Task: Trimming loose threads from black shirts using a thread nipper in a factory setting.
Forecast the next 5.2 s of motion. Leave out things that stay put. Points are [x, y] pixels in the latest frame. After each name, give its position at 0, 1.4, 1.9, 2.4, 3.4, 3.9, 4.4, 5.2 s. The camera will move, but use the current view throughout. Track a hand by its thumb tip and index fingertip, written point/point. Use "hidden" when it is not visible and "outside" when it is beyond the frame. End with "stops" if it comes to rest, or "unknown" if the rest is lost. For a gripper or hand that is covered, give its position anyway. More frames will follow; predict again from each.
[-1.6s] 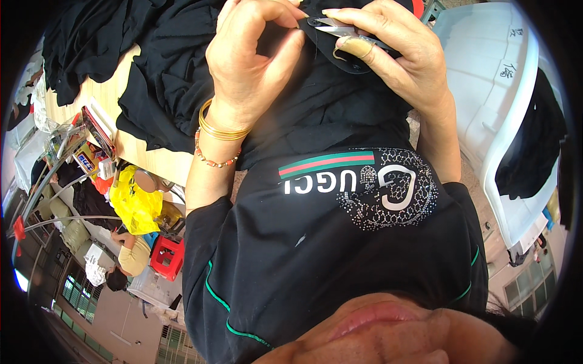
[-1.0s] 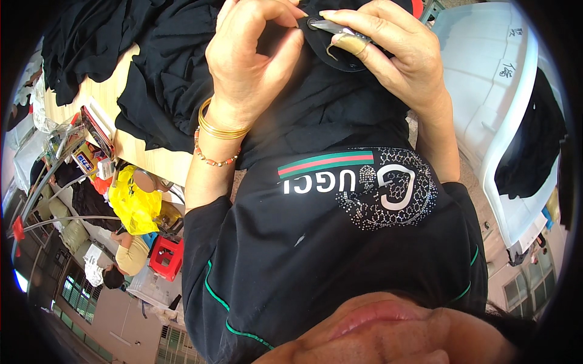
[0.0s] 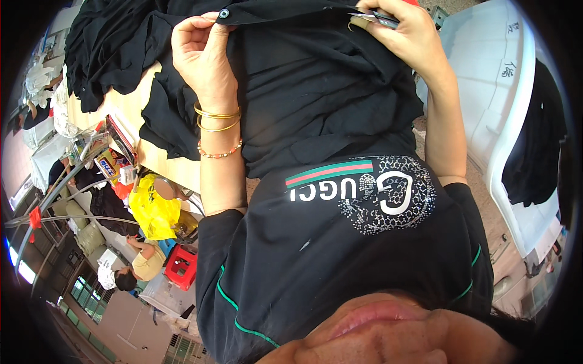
metal thread nipper: [375, 17] hidden hidden [464, 21] [366, 34] [359, 31] [361, 31] [359, 25]
black buttoned shirt: [314, 82] [305, 14] [247, 4] [375, 30] stops
left hand: [222, 17]/[209, 17] [355, 97]/outside unknown

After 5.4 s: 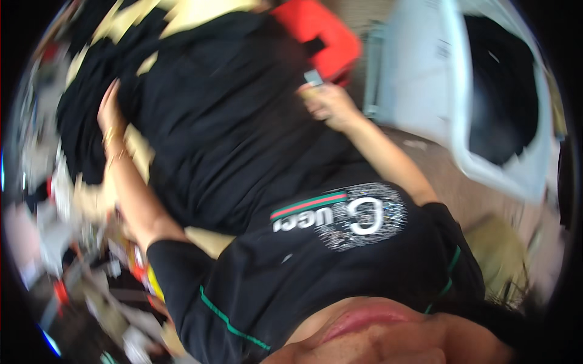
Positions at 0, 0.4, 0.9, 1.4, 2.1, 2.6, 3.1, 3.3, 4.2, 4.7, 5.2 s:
metal thread nipper: [314, 81] [319, 82] [320, 82] [322, 79] [320, 79] [307, 77] [296, 85] stops
black buttoned shirt: [232, 123] [232, 123] [230, 151] [166, 230] [240, 179] [227, 135] [249, 107] [239, 101] [237, 107] [241, 110] [238, 105]
left hand: [115, 98]/[113, 87] [191, 131]/[179, 116] [157, 143]/[151, 145] [99, 192]/[92, 183] [172, 172]/[168, 166] [98, 168]/[90, 156] [144, 43]/[152, 34] [168, 41]/[177, 37] [182, 48]/[191, 42] [182, 52]/[192, 44] [186, 55]/[198, 46]
right hand: [306, 93]/[298, 95] [311, 88]/[303, 88] [313, 87]/[304, 86] [312, 85]/[304, 83] [314, 86]/[304, 84] [308, 94]/[299, 92] [287, 96]/[282, 95] stops

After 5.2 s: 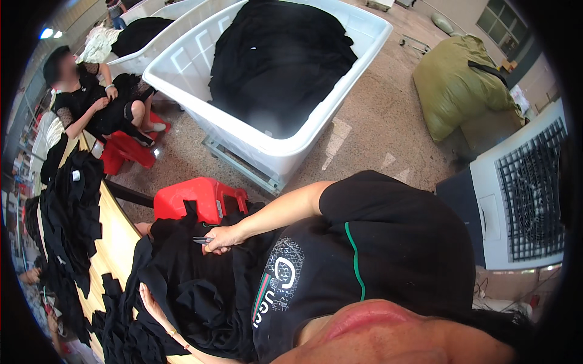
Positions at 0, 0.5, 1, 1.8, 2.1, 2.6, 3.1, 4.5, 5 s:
black buttoned shirt: [196, 287] [211, 286] [212, 283] [212, 283] [212, 283] [211, 282] [209, 284] [215, 298] [222, 319]
left hand: [145, 287]/[145, 277] [149, 285]/[148, 279] [148, 282]/[149, 277] [149, 283]/[149, 276] [150, 283]/[150, 276] [149, 283]/[150, 277] [150, 279]/[151, 274] [187, 326]/[171, 329] outside
right hand: [206, 253]/[206, 255] [211, 249]/[211, 252] [211, 247]/[211, 250] [210, 247]/[211, 249] [211, 247]/[212, 249] [210, 247]/[211, 249] [213, 241]/[214, 243] [211, 237]/[210, 242] [210, 238]/[207, 244]

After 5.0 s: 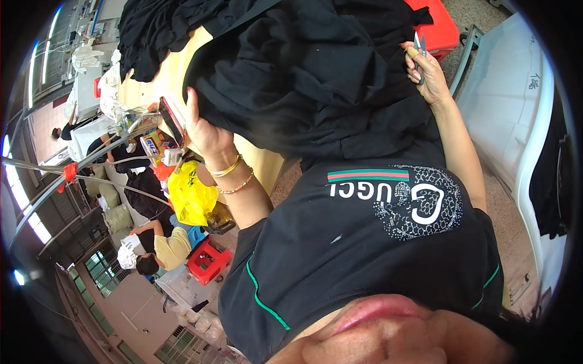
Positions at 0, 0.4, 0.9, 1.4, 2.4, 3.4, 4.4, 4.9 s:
metal thread nipper: [420, 49] [419, 52] [422, 45] [424, 50] [405, 23] [386, 9] outside outside
black buttoned shirt: [305, 77] [299, 47] [336, 41] [330, 76] [353, 74] [347, 72] [318, 65] [318, 65]
left hand: [190, 91]/[198, 73] [159, 96]/[167, 67] [386, 161]/[416, 122] [252, 36]/[248, 29] [343, 0]/[339, 0] outside outside outside
right hand: [413, 51]/[402, 45] [410, 52]/[404, 52] [413, 45]/[403, 41] [416, 51]/[404, 46] [393, 22]/[393, 3] [376, 14]/outside [319, 3]/outside [318, 2]/outside

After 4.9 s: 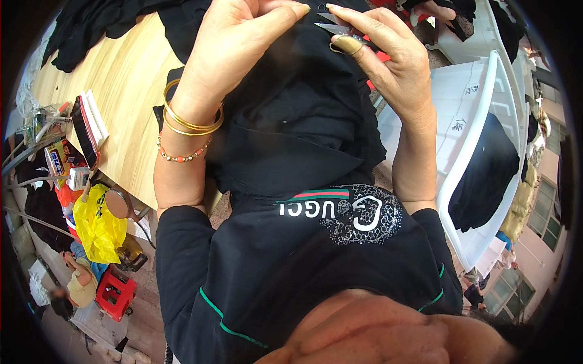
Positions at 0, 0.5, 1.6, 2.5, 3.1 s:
metal thread nipper: [344, 29] [360, 43] [381, 44] [395, 43] [402, 45]
black buttoned shirt: [296, 100] [298, 109] [309, 108] [307, 111] [319, 102]
left hand: [301, 5]/outside [316, 18]/[327, 1] [321, 25]/[334, 16] [324, 38]/[337, 28] [325, 66]/[327, 52]
right hand: [336, 40]/[335, 5] [330, 57]/[330, 36] [367, 54]/[377, 25] [368, 44]/[374, 31] [383, 42]/[386, 32]

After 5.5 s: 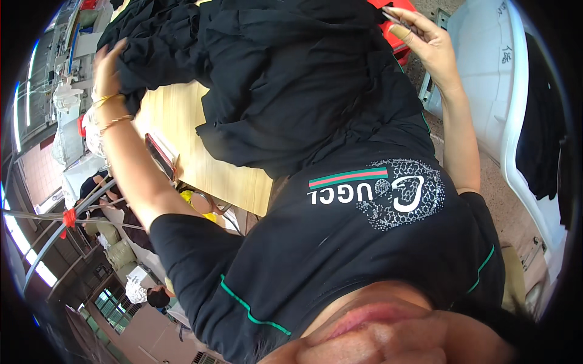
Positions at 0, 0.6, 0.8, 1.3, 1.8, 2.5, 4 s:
metal thread nipper: [399, 22] [466, 62] [433, 37] [384, 68] [383, 98] [373, 106] [366, 57]
black buttoned shirt: [301, 86] [312, 92] [315, 88] [293, 118] [307, 112] [301, 67] [330, 99]
left hand: [108, 58]/[105, 50] [311, 197]/[321, 180] [275, 110]/[275, 99] [203, 119]/[199, 118] [226, 122]/[214, 136] [211, 63]/[211, 41] [312, 43]/[313, 36]
right hand: [395, 28]/[390, 9] [472, 75]/[449, 65] [432, 49]/[411, 48] [369, 88]/[351, 72] [375, 121]/[370, 112] [363, 129]/[350, 116] [362, 70]/[349, 37]

